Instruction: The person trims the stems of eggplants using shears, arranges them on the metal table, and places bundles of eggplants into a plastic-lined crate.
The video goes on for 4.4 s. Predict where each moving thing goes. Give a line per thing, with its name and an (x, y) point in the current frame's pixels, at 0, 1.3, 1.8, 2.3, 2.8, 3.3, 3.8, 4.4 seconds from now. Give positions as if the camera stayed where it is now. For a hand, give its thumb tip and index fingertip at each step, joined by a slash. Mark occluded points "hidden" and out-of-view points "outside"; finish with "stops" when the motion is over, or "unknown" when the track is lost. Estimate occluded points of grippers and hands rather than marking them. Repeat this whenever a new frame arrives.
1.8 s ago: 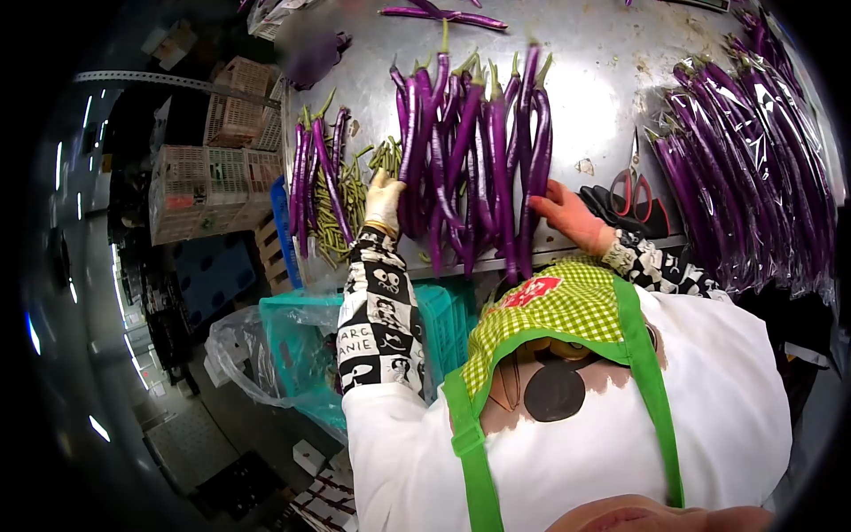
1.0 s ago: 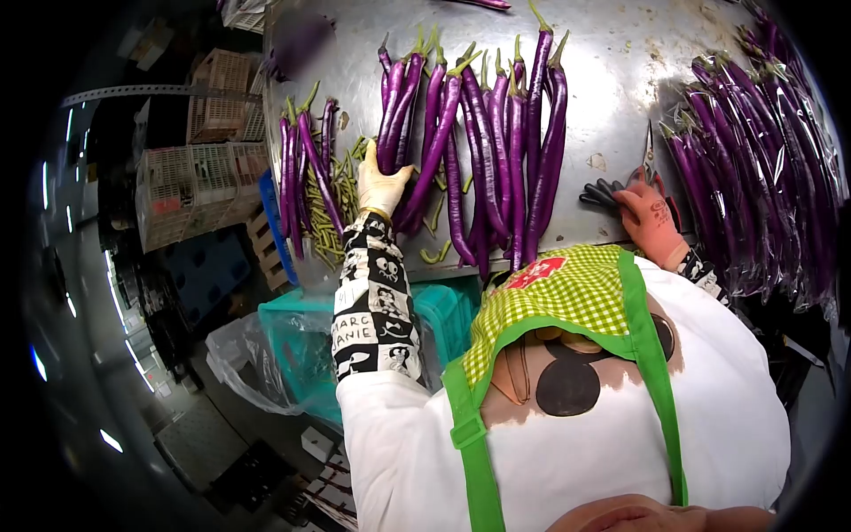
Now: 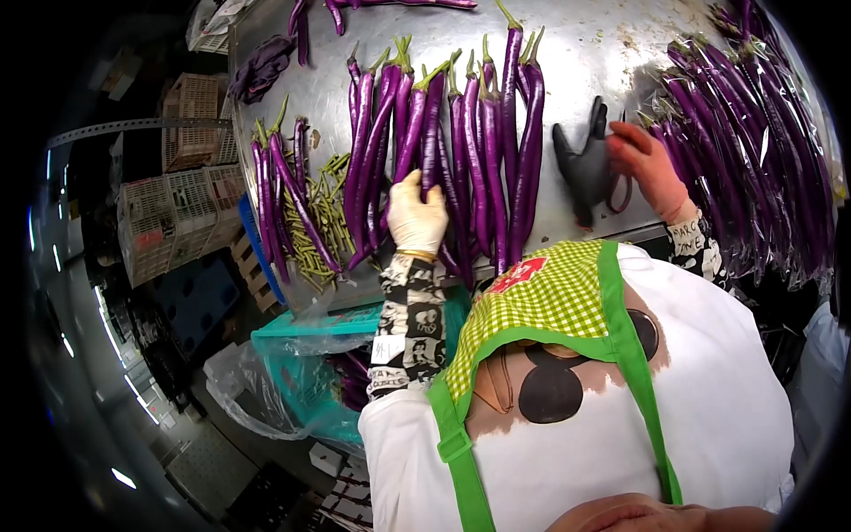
left hand: (433, 186)/(414, 172) (549, 210)/(545, 194) (495, 240)/(529, 266) (490, 226)/(494, 224) (461, 252)/(467, 222) (432, 263)/(443, 255) (463, 256)/(448, 271) (506, 252)/(491, 256)
right hand: (615, 143)/(607, 132) (564, 204)/(560, 174) (525, 224)/(534, 206) (499, 252)/(502, 243) (496, 294)/(493, 280) (471, 300)/(477, 284) (467, 279)/(463, 257) (478, 243)/(483, 231)

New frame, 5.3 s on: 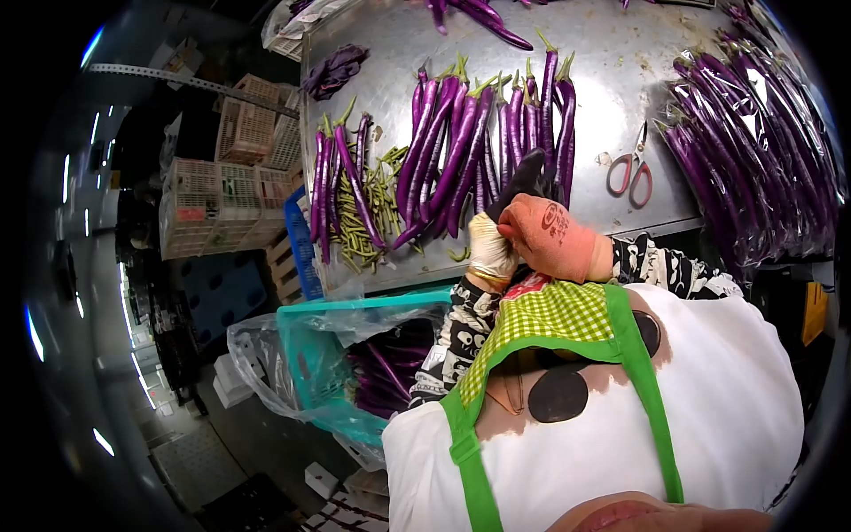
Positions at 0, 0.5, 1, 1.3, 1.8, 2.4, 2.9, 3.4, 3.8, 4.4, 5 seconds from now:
red-handled shears: (633, 168) (633, 168) (633, 168) (633, 168) (633, 168) (633, 177) (646, 188) (650, 180) (637, 172) (630, 176) (613, 144)
long purple eggplant: hidden hidden hidden hidden hidden hidden (578, 156) (576, 158) (567, 174) (564, 168) (572, 161)
long purple eggplant: hidden hidden hidden hidden hidden (546, 141) (548, 140) (549, 144) (546, 147) (546, 147) (564, 131)
left hand: (497, 209)/(516, 200) (519, 212)/(520, 194) (528, 186)/(539, 154) (563, 202)/(555, 166) (588, 202)/(559, 157) (514, 200)/(518, 178) (566, 201)/(555, 165) (562, 195)/(548, 167) (557, 199)/(546, 172) (558, 188)/(548, 162) (561, 156)/(549, 150)
right hand: (504, 233)/(505, 224) (521, 243)/(531, 230) (518, 282)/(526, 271) (514, 296)/(515, 282) (595, 198)/(600, 183) (634, 192)/(652, 166) (634, 182)/(638, 191) (636, 177)/(636, 180) (630, 170)/(633, 181) (629, 173)/(633, 177) (611, 145)/(607, 153)

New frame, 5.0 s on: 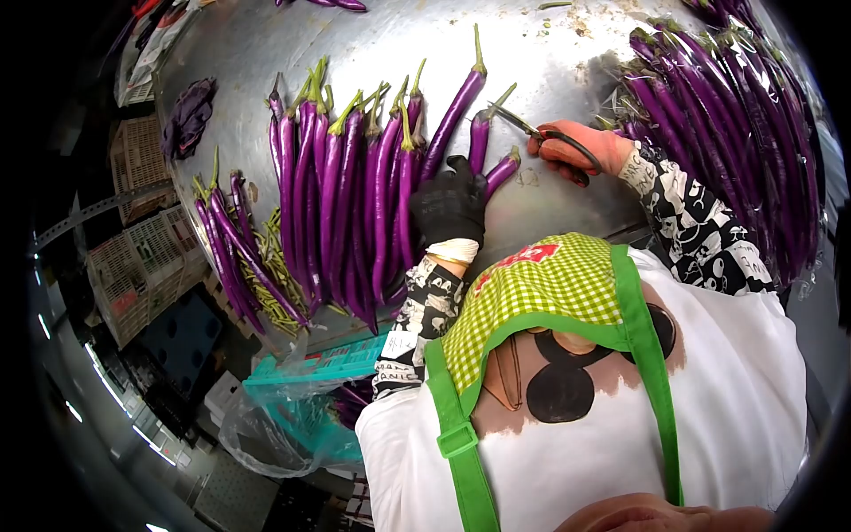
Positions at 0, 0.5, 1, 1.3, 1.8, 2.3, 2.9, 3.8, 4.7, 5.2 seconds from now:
red-handled shears: (541, 136) (548, 96) (566, 130) (570, 154) (556, 156) (515, 169) (471, 158) (463, 116) (441, 137) (457, 156)
long purple eggplant: (493, 181) (482, 254) (482, 254) (482, 254) (482, 254) (482, 254) (482, 254) hidden hidden hidden
long purple eggplant: (477, 146) (479, 232) (479, 232) (479, 232) (479, 232) (479, 232) (479, 232) hidden hidden hidden
long purple eggplant: (448, 125) (461, 107) (497, 169) (470, 189) (462, 164) hidden hidden hidden hidden hidden
long purple eggplant: (406, 206) (406, 206) (406, 206) (406, 204) (434, 198) (445, 202) (447, 199) hidden hidden hidden
left hand: (478, 177)/(460, 169) (481, 157)/(447, 117) (489, 208)/(472, 189) (425, 223)/(390, 223) (441, 216)/(423, 215) (449, 213)/(417, 194) (446, 209)/(404, 185) (447, 198)/(422, 183) (411, 211)/(392, 206) (414, 230)/(388, 226)
right hand: (544, 153)/(537, 158) (542, 112)/(554, 119) (571, 143)/(577, 142) (575, 167)/(579, 163) (557, 168)/(558, 148) (520, 182)/(522, 174) (474, 171)/(495, 170) (471, 132)/(482, 134) (454, 148)/(469, 154) (461, 159)/(472, 171)

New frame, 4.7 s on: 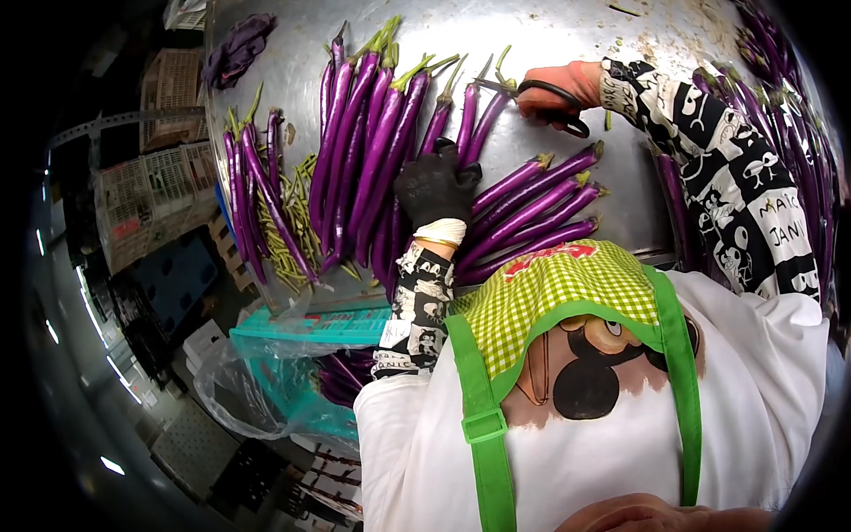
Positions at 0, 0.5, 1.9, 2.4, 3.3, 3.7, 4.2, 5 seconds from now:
red-handled shears: (525, 93) (541, 111) (585, 65) stops
bunch of long purple eggplants: (529, 213) (529, 213) (518, 217) (537, 179) (563, 142) (543, 147) (581, 161) (624, 106)
left hand: (470, 166)/(450, 158) (469, 186)/(440, 178) (490, 190)/(473, 175) (461, 135)/(474, 123) (502, 118)/(521, 109) (492, 130)/(517, 121) (488, 110)/(519, 107) (534, 138)/(536, 111)
right hand: (528, 112)/(539, 121) (535, 122)/(541, 138) (526, 218)/(510, 201) (515, 89)/(500, 89) (486, 149)/(513, 107) (536, 135)/(550, 104) (539, 156)/(529, 140) (535, 191)/(564, 117)

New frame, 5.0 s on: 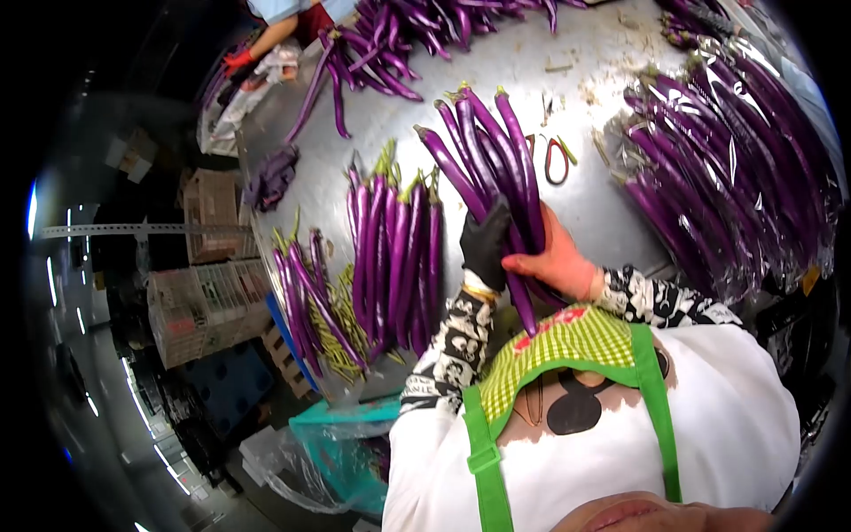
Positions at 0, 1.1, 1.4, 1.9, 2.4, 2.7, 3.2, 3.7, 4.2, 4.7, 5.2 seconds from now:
bunch of long purple eggplants: (499, 186) (461, 28) outside outside outside hidden hidden hidden hidden hidden hidden
thick long purple eggplant: hidden hidden hidden (472, 11) outside (395, 62) (426, 85) (422, 91) (416, 95) stops
slender purple eggplant: hidden hidden hidden hidden hidden (468, 80) (472, 97) (466, 96) (468, 103) (468, 106) (470, 110)
left hand: (507, 221)/(503, 199) (469, 51)/(463, 44) outside (418, 3)/(419, 5) (386, 11)/(362, 5) (410, 38)/(373, 36) (415, 56)/(411, 56) (368, 69)/(416, 61) (365, 74)/(412, 60) (374, 72)/(407, 62) (428, 77)/(400, 65)
right hand: (506, 263)/(522, 197) (492, 80)/(498, 48) outside outside outside/(464, 1) (494, 109)/(489, 124) (520, 124)/(498, 143) (504, 149)/(501, 155) (506, 167)/(498, 165) (503, 169)/(499, 166) (501, 172)/(500, 173)

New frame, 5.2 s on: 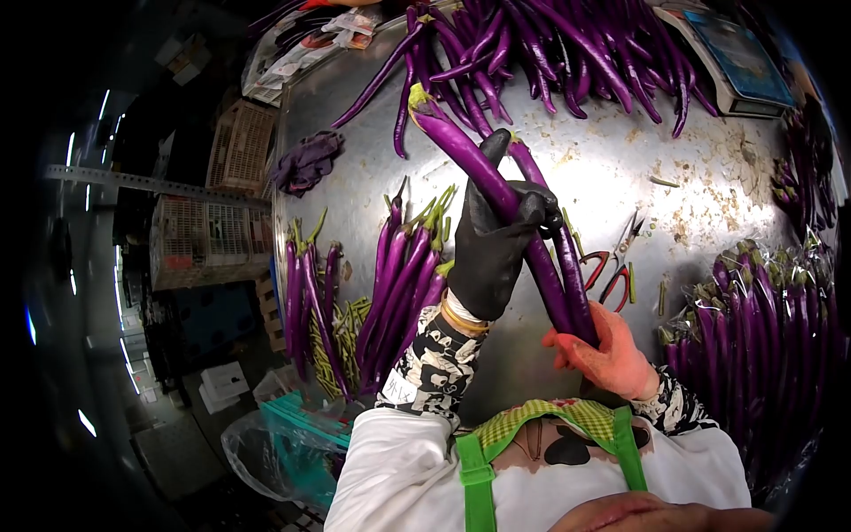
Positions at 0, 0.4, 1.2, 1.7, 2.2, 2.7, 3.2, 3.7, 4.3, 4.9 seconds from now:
thick long purple eggplant: (512, 213) (507, 215) (460, 271) (476, 283) (381, 337) (324, 396) (341, 411) (343, 401) (361, 367) (368, 356)
slender purple eggplant: (561, 237) (557, 238) (655, 81) hidden hidden hidden hidden hidden hidden hidden
left hand: (539, 203)/(506, 150) (532, 212)/(502, 157) (428, 249)/(445, 203) (461, 271)/(476, 244) (363, 302)/(369, 265) (318, 388)/(316, 347) (335, 407)/(325, 364) (335, 392)/(322, 357) (356, 371)/(333, 354) (372, 356)/(351, 340)
right hand: (561, 341)/(558, 326) (558, 344)/(554, 325) (636, 65)/(652, 47) (457, 253)/(454, 230) (548, 317)/(548, 286) (604, 324)/(614, 298) (604, 323)/(614, 298) (492, 400)/(486, 369) (445, 418)/(446, 395) (462, 419)/(448, 390)

